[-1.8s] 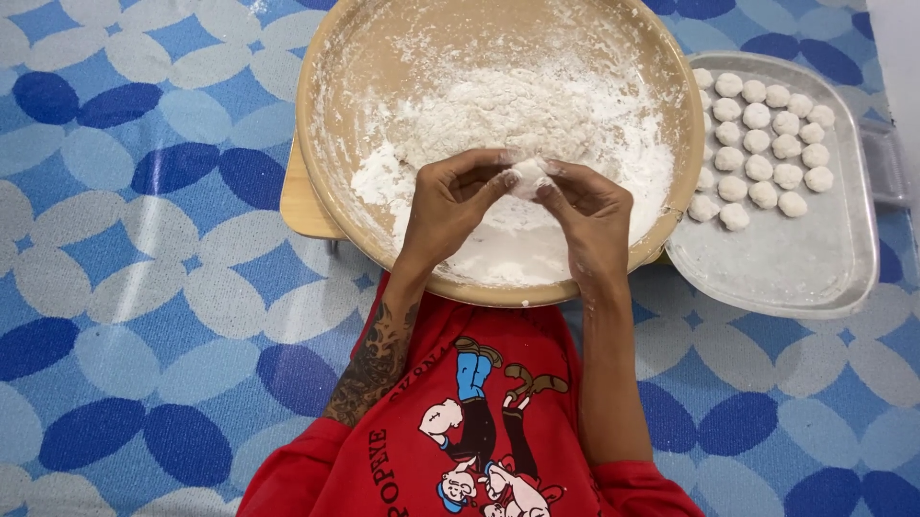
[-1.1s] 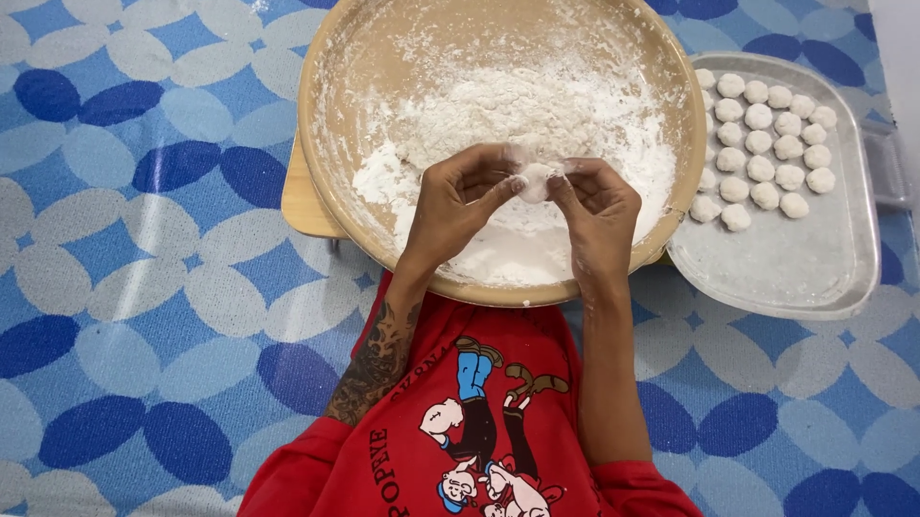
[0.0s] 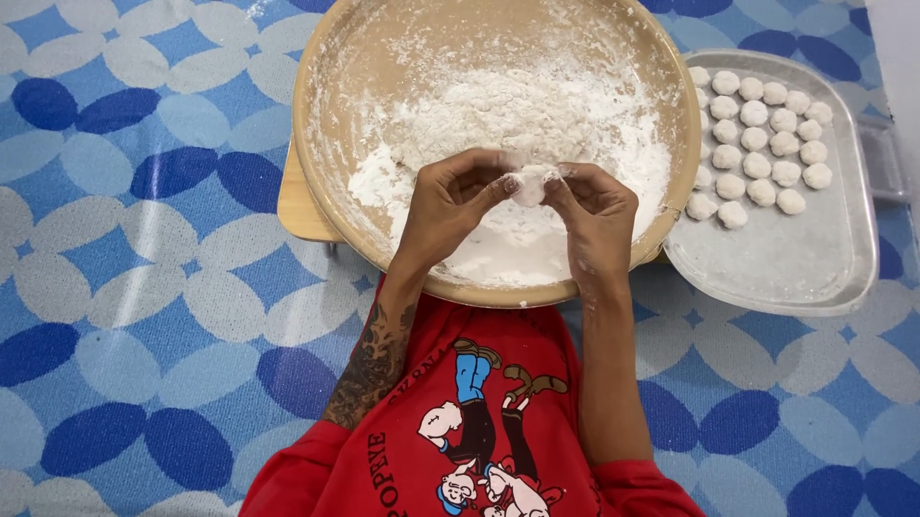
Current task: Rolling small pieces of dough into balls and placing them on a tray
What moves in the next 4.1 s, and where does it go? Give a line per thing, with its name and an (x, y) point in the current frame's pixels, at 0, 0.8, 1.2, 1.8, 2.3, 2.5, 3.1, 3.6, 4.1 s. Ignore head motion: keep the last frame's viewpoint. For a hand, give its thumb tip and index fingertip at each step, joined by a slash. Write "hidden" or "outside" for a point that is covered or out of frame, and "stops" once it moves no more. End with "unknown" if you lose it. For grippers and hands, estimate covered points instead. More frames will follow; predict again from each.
small white dough ball: (532, 184) (523, 185) (512, 217) (506, 219) (512, 202) (506, 221) (525, 186) (520, 171) (532, 176)
left hand: (516, 185)/(516, 161) (495, 153)/(496, 136) (482, 150)/(487, 140) (486, 157)/(491, 143) (487, 159)/(494, 145) (486, 158)/(493, 144) (514, 185)/(517, 167) (510, 182)/(506, 153) (517, 187)/(516, 171)
right hand: (545, 180)/(553, 170) (531, 198)/(546, 183) (519, 218)/(512, 214) (521, 223)/(510, 211) (515, 213)/(514, 195) (514, 229)/(508, 217) (522, 200)/(542, 159) (523, 189)/(534, 163) (536, 182)/(550, 159)

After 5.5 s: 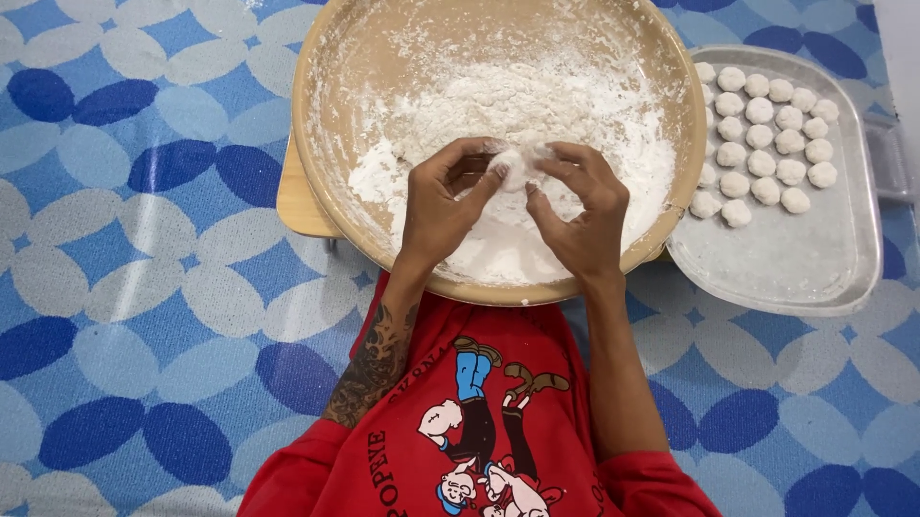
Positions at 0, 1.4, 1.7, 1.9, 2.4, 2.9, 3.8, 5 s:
small white dough ball: (510, 168) (507, 164) (506, 165) (506, 164) (507, 165) (537, 176) stops
left hand: (504, 171)/(500, 147) (498, 170)/(493, 138) (499, 171)/(494, 139) (498, 172)/(493, 140) (500, 171)/(496, 140) (505, 169)/(513, 156) (507, 177)/(501, 175) (504, 172)/(496, 170)
right hand: (530, 182)/(534, 166) (526, 188)/(543, 185) (530, 188)/(545, 181) (529, 192)/(551, 182) (532, 186)/(542, 180) (543, 188)/(554, 167) (550, 184)/(564, 172) (547, 186)/(561, 171)

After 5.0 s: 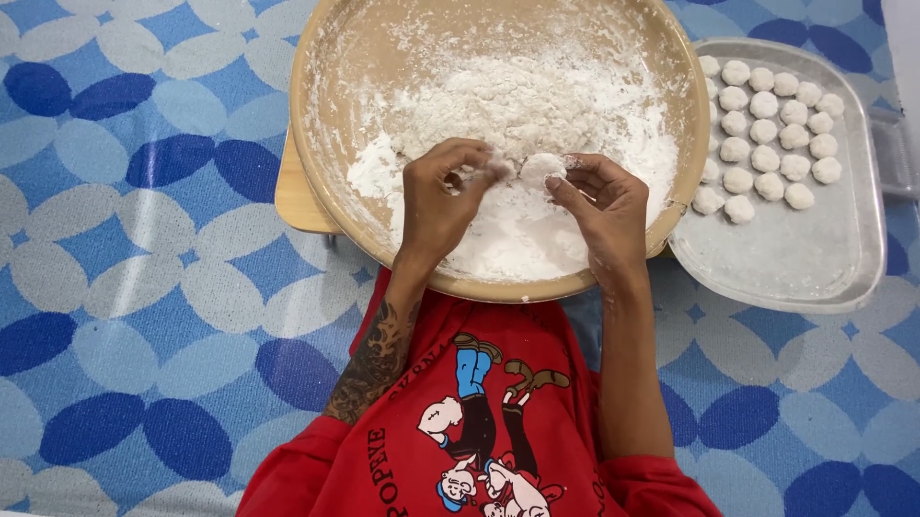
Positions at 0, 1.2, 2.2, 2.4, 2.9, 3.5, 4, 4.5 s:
small white dough ball: (542, 172) (577, 172) (564, 170) (572, 166) (566, 169) (575, 166) (559, 177) (557, 174)
left hand: (506, 167)/(497, 166) (495, 161)/(500, 134) (507, 168)/(493, 146) (505, 173)/(495, 137) (489, 158)/(488, 122) (487, 163)/(493, 139) (528, 182)/(522, 152) (546, 182)/(546, 155)
right hand: (549, 182)/(563, 167) (557, 174)/(572, 152) (555, 174)/(571, 155) (557, 175)/(581, 159) (553, 179)/(574, 157) (554, 176)/(584, 152) (568, 170)/(583, 158) (558, 184)/(578, 158)

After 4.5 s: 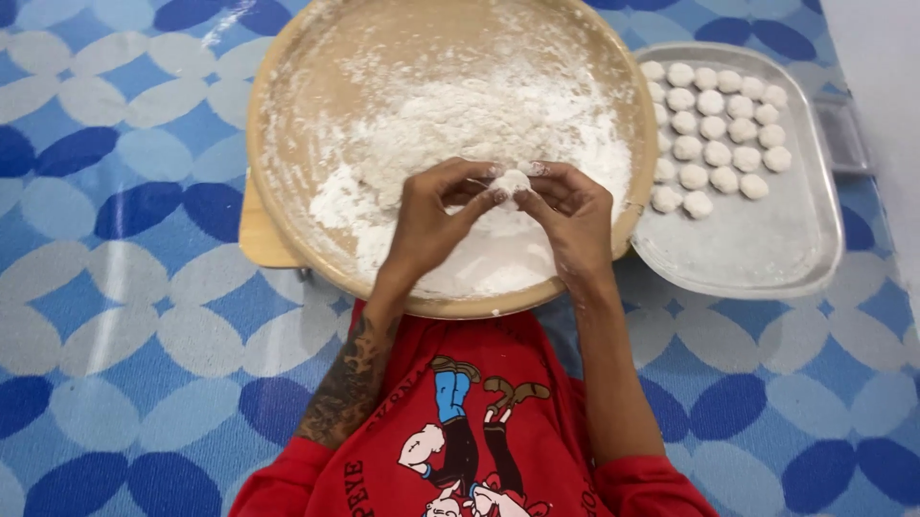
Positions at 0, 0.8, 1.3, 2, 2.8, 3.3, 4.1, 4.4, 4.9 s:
small white dough ball: (510, 185) (783, 201) (746, 210) (728, 213) stops
rough floury dough piece: hidden hidden hidden hidden hidden hidden (399, 181) (389, 191) (373, 192)
left hand: (500, 194)/(497, 169) (755, 204)/(769, 182) (724, 202)/(733, 187) (492, 152)/(499, 125) (392, 202)/(388, 147) (385, 190)/(389, 159) (381, 188)/(378, 154) (374, 206)/(372, 148) (376, 209)/(374, 169)
right hand: (513, 195)/(531, 168) (793, 200)/(807, 192) (746, 220)/(762, 201) (571, 174)/(572, 140) (429, 184)/(416, 154) (428, 188)/(418, 157) (427, 179)/(419, 161) (405, 206)/(385, 170) (392, 196)/(382, 173)

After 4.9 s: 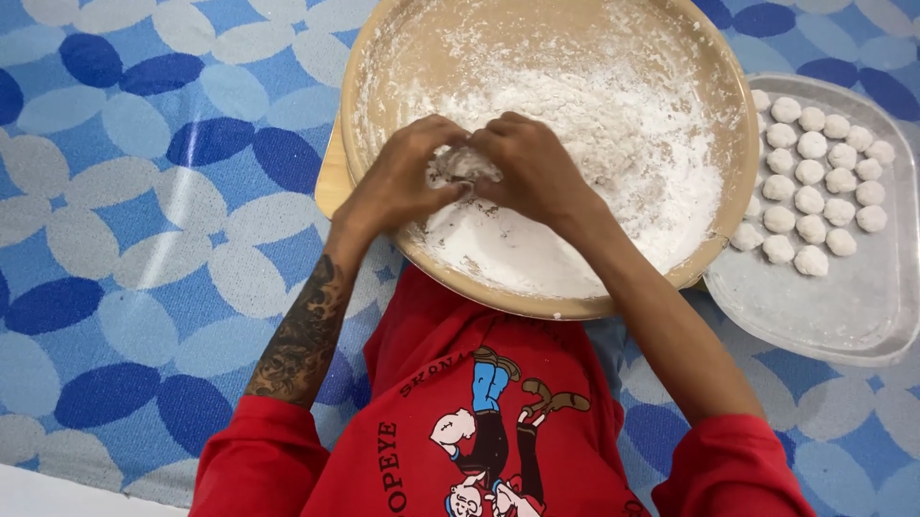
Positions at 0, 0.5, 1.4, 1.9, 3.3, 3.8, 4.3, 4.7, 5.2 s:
rough floury dough piece: (460, 167) (494, 157) (524, 182) (494, 175) (550, 177) (505, 170) (589, 175) (574, 167) (557, 182)
left hand: (460, 184)/(468, 144) (468, 169)/(469, 151) (490, 190)/(501, 155) (491, 192)/(497, 160) (486, 188)/(493, 155) (496, 192)/(495, 161) (490, 192)/(489, 159) (531, 169)/(500, 106) (556, 197)/(566, 159)
right hand: (475, 175)/(473, 149) (499, 169)/(516, 147) (546, 213)/(538, 185) (514, 192)/(490, 164) (576, 199)/(577, 163) (499, 182)/(500, 153) (590, 182)/(590, 161) (651, 152)/(604, 154) (663, 164)/(588, 179)

